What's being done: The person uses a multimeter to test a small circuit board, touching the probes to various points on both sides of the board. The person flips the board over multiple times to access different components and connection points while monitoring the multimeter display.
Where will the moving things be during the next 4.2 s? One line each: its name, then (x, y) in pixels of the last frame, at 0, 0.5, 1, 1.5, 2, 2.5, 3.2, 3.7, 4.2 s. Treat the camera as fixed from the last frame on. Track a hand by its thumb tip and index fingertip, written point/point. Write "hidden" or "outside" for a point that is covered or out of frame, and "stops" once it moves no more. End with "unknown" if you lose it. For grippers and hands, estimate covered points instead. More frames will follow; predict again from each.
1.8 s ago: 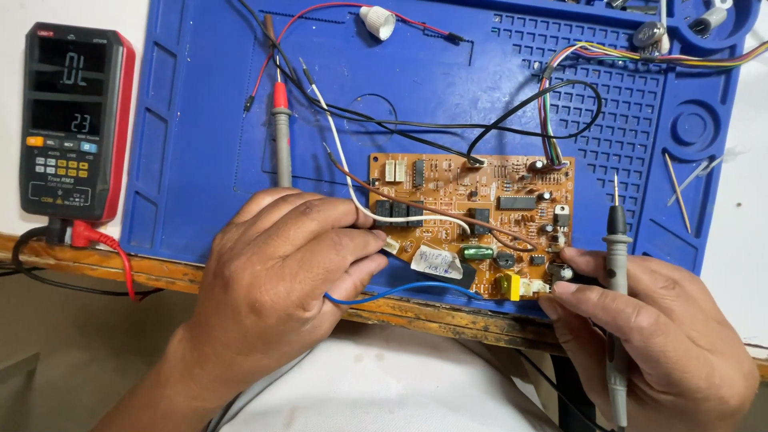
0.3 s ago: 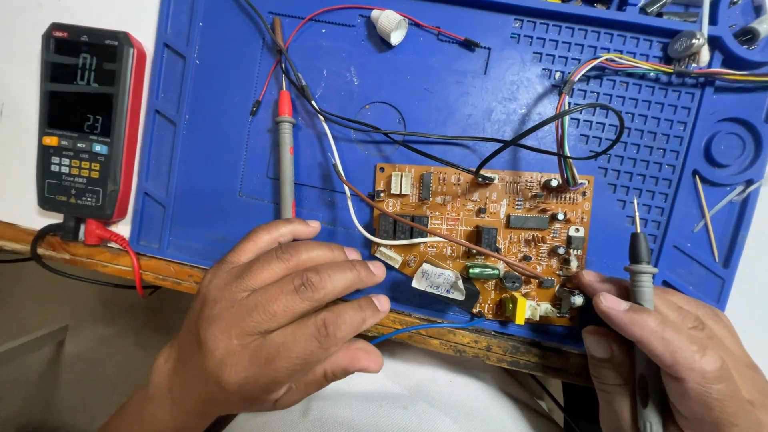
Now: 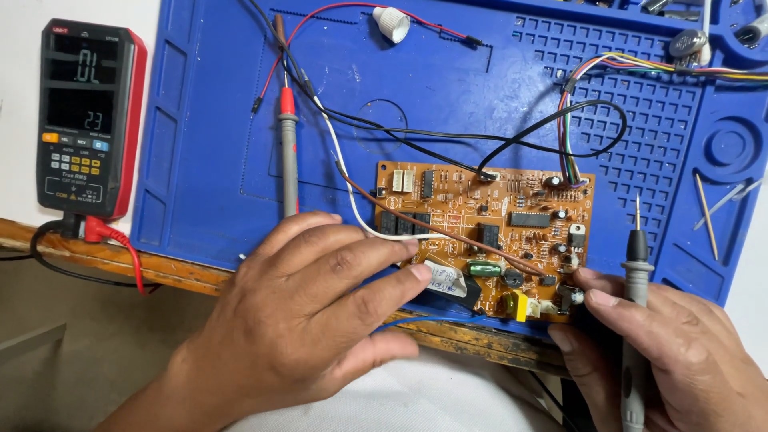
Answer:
circuit board with attached wires: (482, 238) (492, 256) (519, 172) (508, 150) (522, 147) stops
red and grey multimeter probe: (289, 162) (289, 162) (289, 162) (289, 162) (274, 241) (247, 279) (343, 89) (344, 113) (349, 111)
black and grey multimeter probe: (635, 336) (671, 371) outside outside hidden hidden outside (738, 215) (724, 221)
left hand: (422, 344)/(418, 283) (443, 280)/(443, 276) (472, 37)/(475, 11) (259, 155)/(283, 129) (243, 193)/(236, 188) (304, 271)/(323, 214) (427, 104)/(452, 64) (415, 109)/(439, 85) (414, 108)/(444, 85)
right hand: (568, 320)/(596, 287) (597, 359)/(639, 322) (719, 95)/(707, 81) (691, 107)/(688, 77) unknown

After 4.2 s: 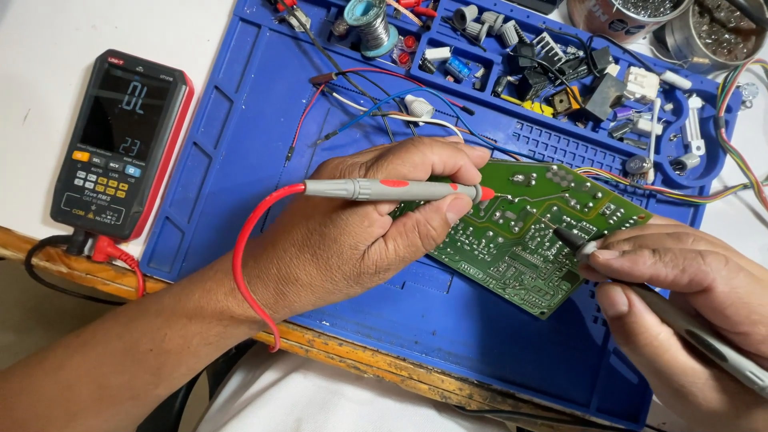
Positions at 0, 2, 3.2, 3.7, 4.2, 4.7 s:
circuit board with attached wires: (528, 230) (528, 230) (531, 242) (535, 239) (520, 263) (508, 323)
red and grey multimeter probe: (396, 190) (416, 178) (323, 217) (324, 231) (288, 303) (258, 364)
black and grey multimeter probe: (667, 312) hidden (723, 289) (720, 281) (718, 331) (689, 410)
left hand: (459, 205)/(475, 182) (461, 212)/(474, 206) (412, 206)/(421, 165) (395, 230)/(414, 180) (358, 287)/(375, 233) (328, 349)/(353, 284)

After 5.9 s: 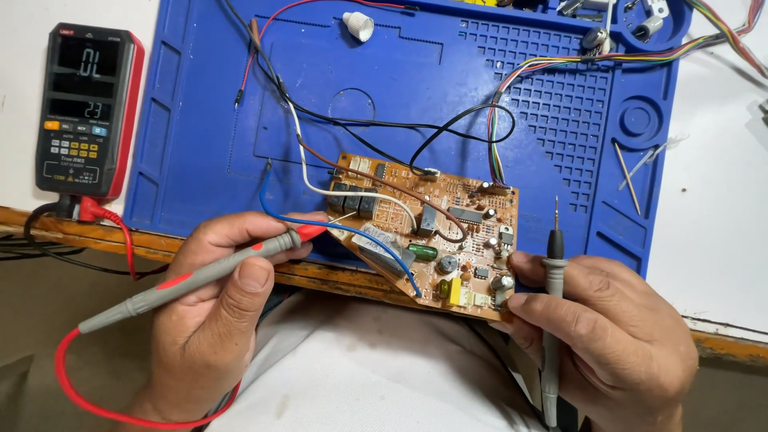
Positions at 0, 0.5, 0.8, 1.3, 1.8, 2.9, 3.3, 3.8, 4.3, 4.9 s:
circuit board with attached wires: (428, 235) (452, 178) (455, 125) (460, 115) (460, 107) (454, 140) (459, 117) (454, 108) stops
red and grey multimeter probe: (198, 278) (192, 209) (214, 157) (223, 146) (238, 135) (210, 165) (230, 144) (233, 135) (216, 124) (224, 130)
black and grey multimeter probe: (552, 326) (640, 249) (640, 182) (630, 171) (592, 193) (591, 220) (573, 213) (569, 206) (569, 203) (575, 199)
left hand: (260, 264)/(278, 226) (256, 194)/(290, 151) (274, 141)/(305, 107) (270, 130)/(309, 99) (283, 121)/(320, 82) (242, 154)/(282, 111) (268, 131)/(314, 98) (264, 118)/(320, 88) (223, 103)/(311, 81) (229, 116)/(310, 75)
right hand: (507, 319)/(516, 298) (570, 216)/(584, 208) (589, 128)/(598, 122) (580, 128)/(594, 111) (551, 152)/(573, 111) (546, 187)/(551, 171) (541, 182)/(553, 127) (536, 182)/(558, 116) (536, 175)/(560, 106) (537, 177)/(570, 100)

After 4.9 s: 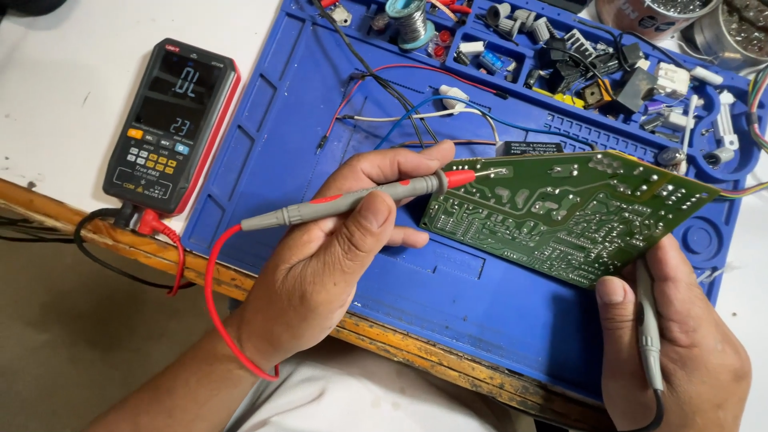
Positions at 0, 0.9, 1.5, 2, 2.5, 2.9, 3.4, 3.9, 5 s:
circuit board with attached wires: (562, 214) (560, 216) (553, 213) (551, 214) (549, 217) (551, 216) (548, 232) (549, 246) (548, 254)
red and grey multimeter probe: (354, 202) (352, 199) (358, 198) (366, 199) (370, 204) (368, 207) (348, 219) (333, 235) (330, 235)
black and grey multimeter probe: (647, 312) (647, 312) (641, 318) (655, 337) (657, 346) (658, 339) (669, 345) (653, 380) (656, 387)
left hand: (384, 202)/(435, 158) (380, 196)/(435, 173) (389, 195)/(436, 173) (397, 196)/(429, 171) (408, 200)/(426, 177) (409, 200)/(425, 182) (386, 220)/(413, 179) (368, 247)/(413, 192) (368, 243)/(407, 194)
right hand: (609, 282)/(652, 215) (611, 281)/(652, 216) (612, 288)/(647, 223) (624, 305)/(659, 229) (620, 309)/(658, 234) (618, 305)/(655, 233) (633, 305)/(649, 259) (630, 350)/(654, 290) (627, 348)/(646, 295)

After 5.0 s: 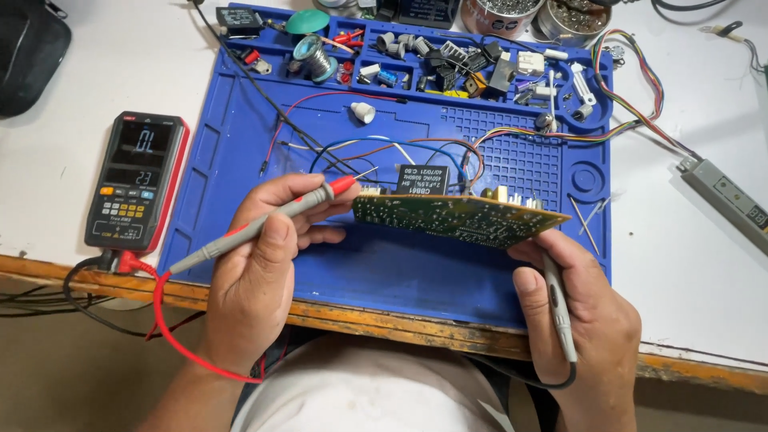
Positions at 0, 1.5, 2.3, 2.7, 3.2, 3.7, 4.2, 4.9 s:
circuit board with attached wires: (456, 216) (421, 270) (426, 258) (427, 256) stops
red and grey multimeter probe: (258, 226) (247, 309) (231, 324) (230, 346) (242, 344) (243, 350) (247, 345) (248, 354)
black and grey multimeter probe: (557, 300) (523, 314) (522, 299) (562, 317) (556, 325) (546, 323) (522, 313) (531, 315)
left hand: (280, 221)/(321, 188) (280, 303)/(297, 260) (270, 318)/(290, 281) (260, 347)/(294, 319) (278, 341)/(313, 327) (284, 346)/(315, 327) (290, 342)/(321, 329) (288, 348)/(319, 326)
right hand: (527, 274)/(537, 231) (469, 356)/(491, 276) (478, 335)/(500, 273) (522, 339)/(547, 284) (520, 344)/(537, 292) (514, 340)/(529, 295) (492, 315)/(502, 296) (504, 316)/(512, 290)

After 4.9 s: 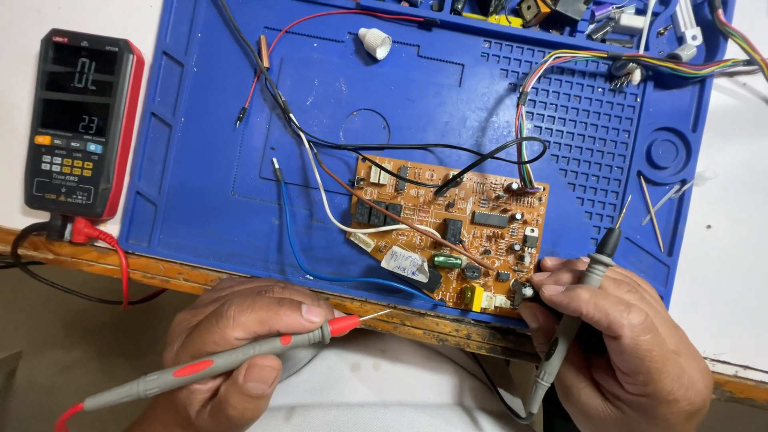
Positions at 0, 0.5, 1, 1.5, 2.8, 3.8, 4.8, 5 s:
red and grey multimeter probe: (220, 362) (231, 362) (241, 380) (237, 379) (297, 347) (301, 339) stops
black and grey multimeter probe: (574, 318) (579, 313) (569, 312) (577, 290) (622, 332) (609, 368) (594, 372) (595, 373)
left hand: (270, 359)/(313, 320) (281, 351)/(319, 318) (283, 379)/(316, 350) (265, 381)/(306, 350) (310, 361)/(320, 355) (312, 361)/(318, 357) (320, 361)/(320, 354) (324, 357)/(318, 360)
right hand: (537, 311)/(555, 287) (538, 297)/(552, 283) (528, 298)/(549, 276) (543, 267)/(563, 255) (574, 337)/(593, 293) (612, 400)/(568, 328) (585, 403)/(562, 345) (581, 401)/(560, 344)

